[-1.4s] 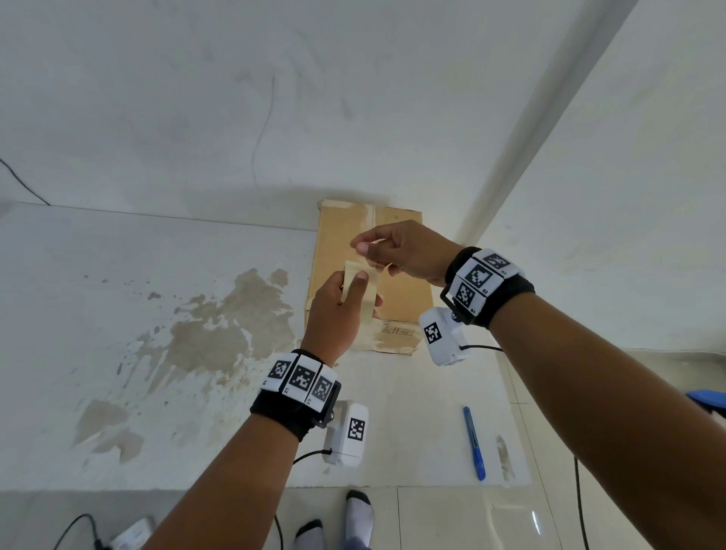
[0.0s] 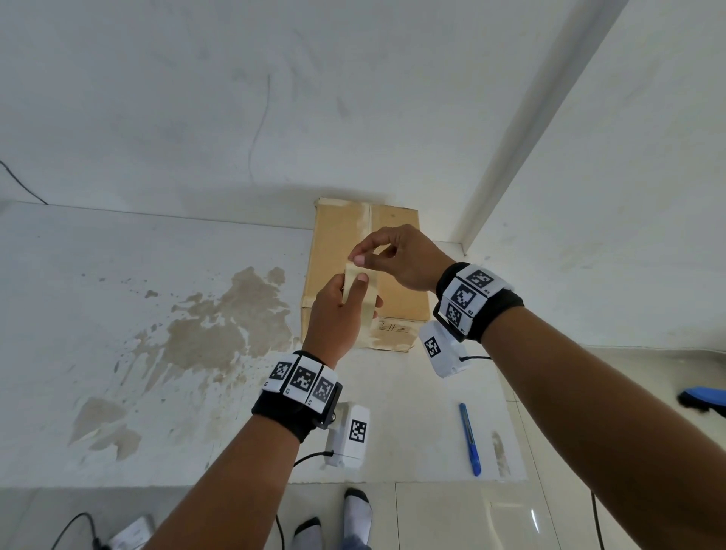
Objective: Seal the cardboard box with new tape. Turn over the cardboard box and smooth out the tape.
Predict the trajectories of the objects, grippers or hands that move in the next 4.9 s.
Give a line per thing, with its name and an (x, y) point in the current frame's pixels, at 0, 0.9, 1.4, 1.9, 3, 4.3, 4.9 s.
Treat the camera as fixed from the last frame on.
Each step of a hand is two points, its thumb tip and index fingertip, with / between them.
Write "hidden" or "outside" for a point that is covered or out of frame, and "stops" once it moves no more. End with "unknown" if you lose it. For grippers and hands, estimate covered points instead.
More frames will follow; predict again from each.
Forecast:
roll of clear packing tape: (362, 290) (363, 290) (362, 292) (368, 294) (385, 303) hidden hidden
left hand: (361, 274)/(370, 285) (364, 273)/(374, 284) (361, 277)/(370, 289) (367, 277)/(378, 289) (381, 288)/(394, 300) unknown
right hand: (357, 257)/(353, 258) (366, 253)/(360, 258) (360, 256)/(369, 265) (364, 251)/(391, 268) (393, 238)/(408, 276) unknown

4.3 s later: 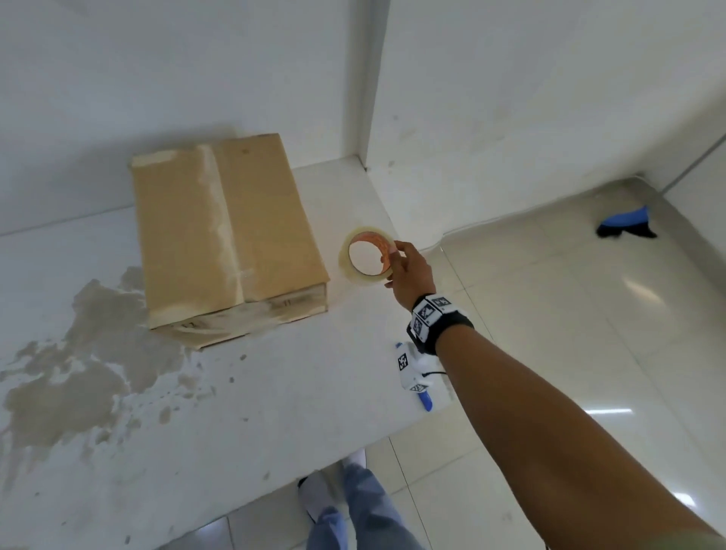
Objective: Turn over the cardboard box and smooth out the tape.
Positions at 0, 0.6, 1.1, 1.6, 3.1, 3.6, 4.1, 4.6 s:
brown cardboard box: (227, 236) (227, 236) (227, 236) (227, 234) (212, 230) (216, 223) (223, 200) (223, 195)

